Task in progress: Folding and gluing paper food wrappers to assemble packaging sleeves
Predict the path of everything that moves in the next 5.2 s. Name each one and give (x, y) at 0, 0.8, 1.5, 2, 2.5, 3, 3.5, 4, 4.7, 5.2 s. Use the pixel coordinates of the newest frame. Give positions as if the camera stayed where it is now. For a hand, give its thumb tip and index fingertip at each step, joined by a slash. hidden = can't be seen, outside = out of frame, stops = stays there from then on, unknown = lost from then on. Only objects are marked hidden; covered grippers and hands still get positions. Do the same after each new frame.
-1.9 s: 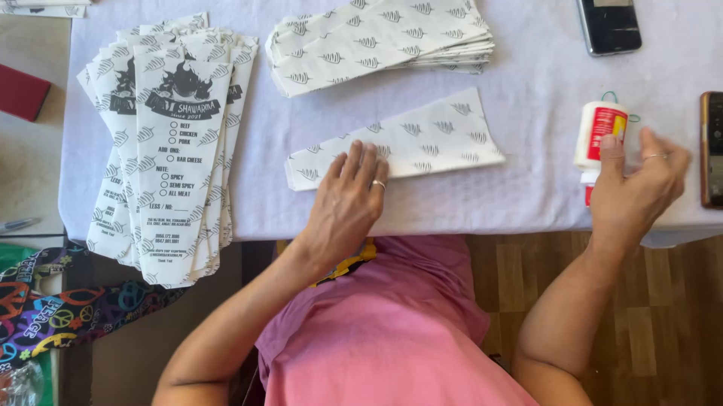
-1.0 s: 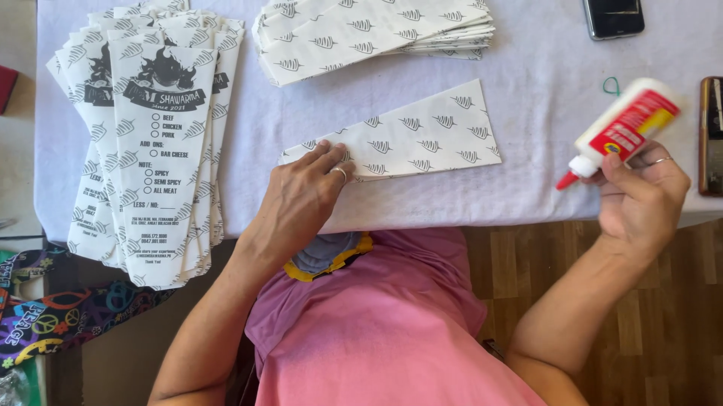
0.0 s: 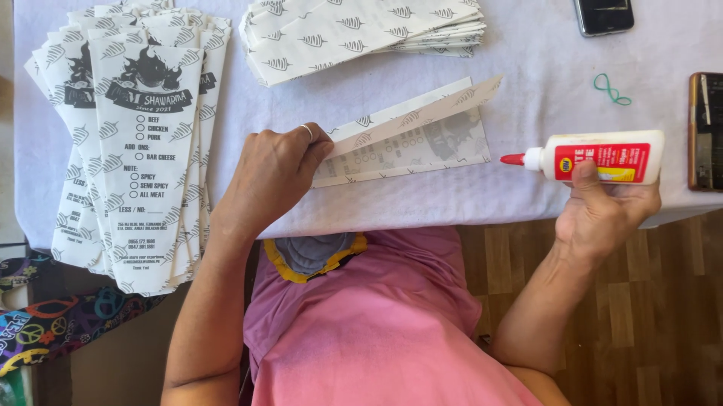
white glue bottle with red cap: (593, 158) (416, 162) (526, 129) (580, 148) (580, 148) (580, 148) (580, 148) (578, 154) (485, 156) (571, 149)
printed white paper wrapper: (400, 135) (395, 117) (388, 142) (389, 141) (388, 142) (378, 205) (148, 144) (164, 156) stops
printed white paper wrapper: (361, 29) (361, 29) (361, 29) (361, 29) (361, 29) (358, 26) (383, 134) (381, 141) (397, 135) (398, 131)
left hand: (325, 143)/(316, 151) (314, 130)/(314, 138) (339, 196)/(345, 159) (339, 202)/(351, 179) (340, 204)/(352, 178) (342, 238)/(376, 204) (135, 173)/(93, 159) (355, 176)/(353, 156) (340, 150)/(335, 156) (340, 141)/(333, 148)
right hand: (579, 158)/(624, 143) (403, 177)/(440, 150) (538, 128)/(552, 124) (396, 200)/(408, 154) (476, 197)/(502, 146) (413, 67)/(407, 16) (410, 167)/(402, 149) (561, 161)/(583, 153) (470, 172)/(513, 146) (561, 154)/(598, 141)

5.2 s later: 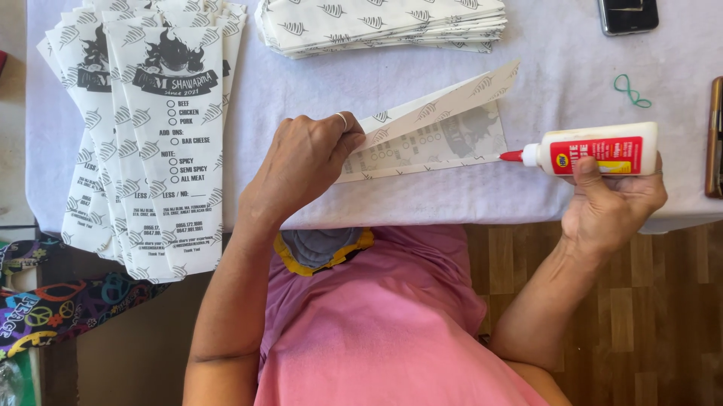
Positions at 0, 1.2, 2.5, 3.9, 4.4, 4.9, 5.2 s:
white glue bottle with red cap: (591, 151) (603, 129) (598, 144) (598, 144) (598, 144) (608, 144) (600, 165)
printed white paper wrapper: (416, 126) (404, 140) (394, 139) (326, 165) (145, 143) stops
printed white paper wrapper: (381, 18) (381, 18) (381, 18) (374, 9) (406, 133) stops
left hand: (356, 134)/(349, 142) (369, 183)/(367, 168) (321, 217)/(325, 175) (292, 182)/(270, 140) (274, 151)/(269, 126) (374, 175)/(375, 156) (365, 153)/(358, 164)
right hand: (579, 156)/(619, 143) (617, 131)/(625, 125) (465, 204)/(487, 143) (426, 37)/outside (494, 160)/(504, 127) (596, 149)/(619, 150) (589, 168)/(616, 153)

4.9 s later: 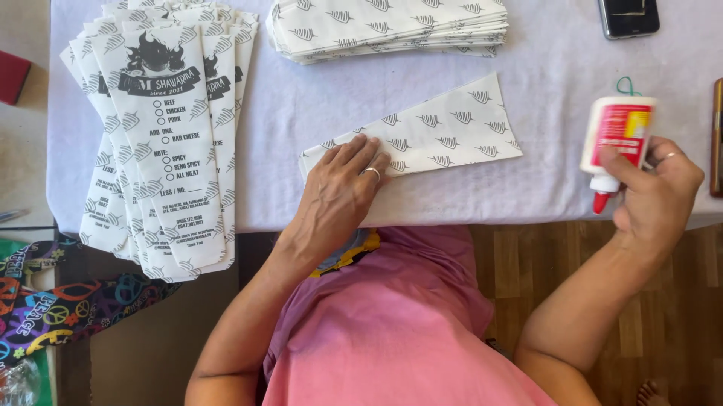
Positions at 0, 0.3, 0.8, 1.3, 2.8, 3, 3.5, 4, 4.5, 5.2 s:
white glue bottle with red cap: (616, 141) (608, 160) (610, 142) stops
printed white paper wrapper: (418, 135) (415, 131) (412, 160) (448, 219) (417, 163) (406, 162) stops
left hand: (384, 174)/(385, 155) (375, 152)/(369, 163) (395, 231)/(397, 180) (377, 227)/(386, 205) (368, 180)/(381, 172) (372, 197)/(375, 186) (367, 198)/(375, 189) (369, 193)/(375, 183) stops
right hand: (603, 147)/(626, 148) (597, 164)/(624, 150) (634, 135)/(663, 119) (529, 191)/(549, 160) (511, 194)/(520, 198) (486, 196)/(493, 198) (486, 199)/(491, 199) (486, 199)/(492, 199) (485, 199)/(489, 199) (470, 195)/(472, 184)

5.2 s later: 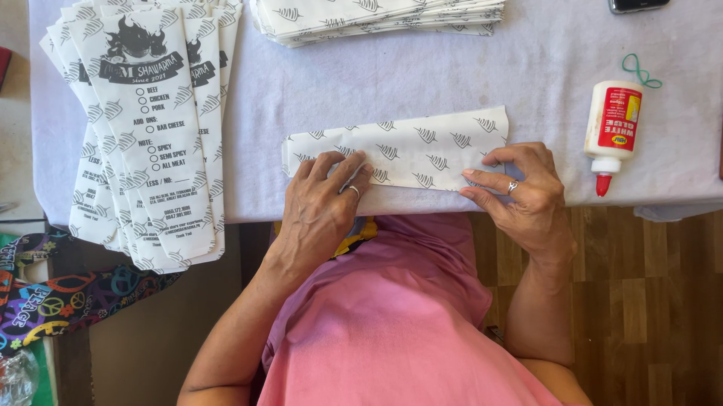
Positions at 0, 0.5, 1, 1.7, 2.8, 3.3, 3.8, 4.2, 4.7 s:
left hand: (364, 183)/(368, 172) (365, 181)/(369, 172) (378, 188)/(371, 169) (439, 147)/(431, 114) (320, 129)/(315, 126) (318, 156)/(338, 126) (348, 146)/(341, 117) (321, 155)/(339, 134) (357, 156)/(340, 127)
right hand: (466, 183)/(468, 172) (449, 177)/(463, 139) (451, 183)/(493, 106) (452, 185)/(492, 109) (452, 184)/(492, 107) (452, 185)/(492, 109) (453, 183)/(494, 110) (449, 183)/(491, 116) (384, 186)/(393, 132)

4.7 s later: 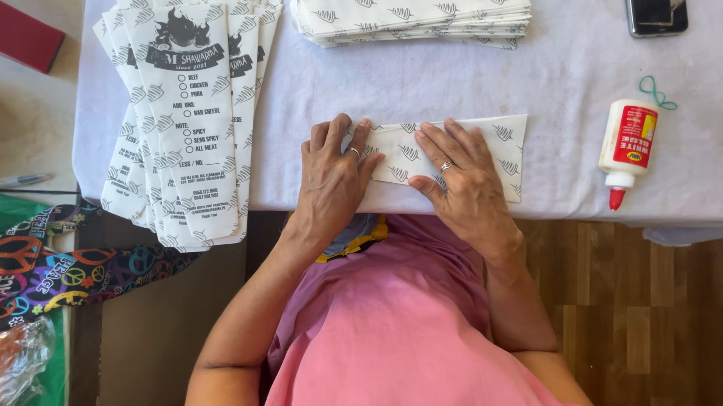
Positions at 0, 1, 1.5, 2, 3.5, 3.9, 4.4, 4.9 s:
printed white paper wrapper: (416, 153) (419, 148) (419, 151) (419, 150) (419, 118) (418, 116) (416, 116) (407, 120)
left hand: (381, 153)/(366, 124) (391, 169)/(367, 119) (401, 151)/(400, 128) (379, 173)/(373, 159) (381, 142)/(387, 124) (370, 152)/(410, 118) (358, 145)/(392, 116) (352, 151)/(373, 127)
right hand: (405, 182)/(417, 132) (468, 176)/(475, 141) (466, 176)/(475, 138) (453, 192)/(478, 137) (410, 155)/(411, 123) (537, 111)/(546, 94) (468, 139)/(466, 115) (484, 134)/(493, 106)

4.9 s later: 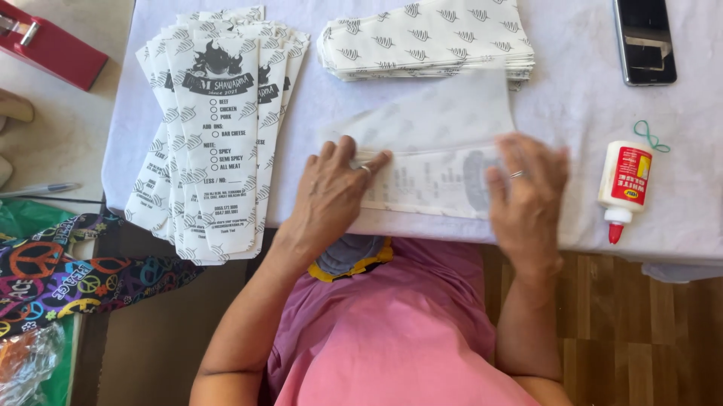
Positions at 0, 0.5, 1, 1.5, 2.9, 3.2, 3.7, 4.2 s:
printed white paper wrapper: (418, 149) (437, 150) (442, 153) (443, 152) (465, 166) (461, 176) (447, 181) (444, 180)
left hand: (365, 175)/(386, 154) (344, 182)/(350, 155) (386, 121)/(375, 108) (391, 109)/(384, 89) (416, 171)/(417, 175) (406, 187)/(413, 188) (400, 204)/(411, 201) (400, 206)/(407, 203)
right hand: (490, 166)/(498, 141) (453, 185)/(455, 156) (449, 192)/(456, 157) (438, 192)/(445, 162) (408, 211)/(428, 174) (476, 220)/(481, 216) (489, 217)/(489, 214) (486, 217)/(484, 215)

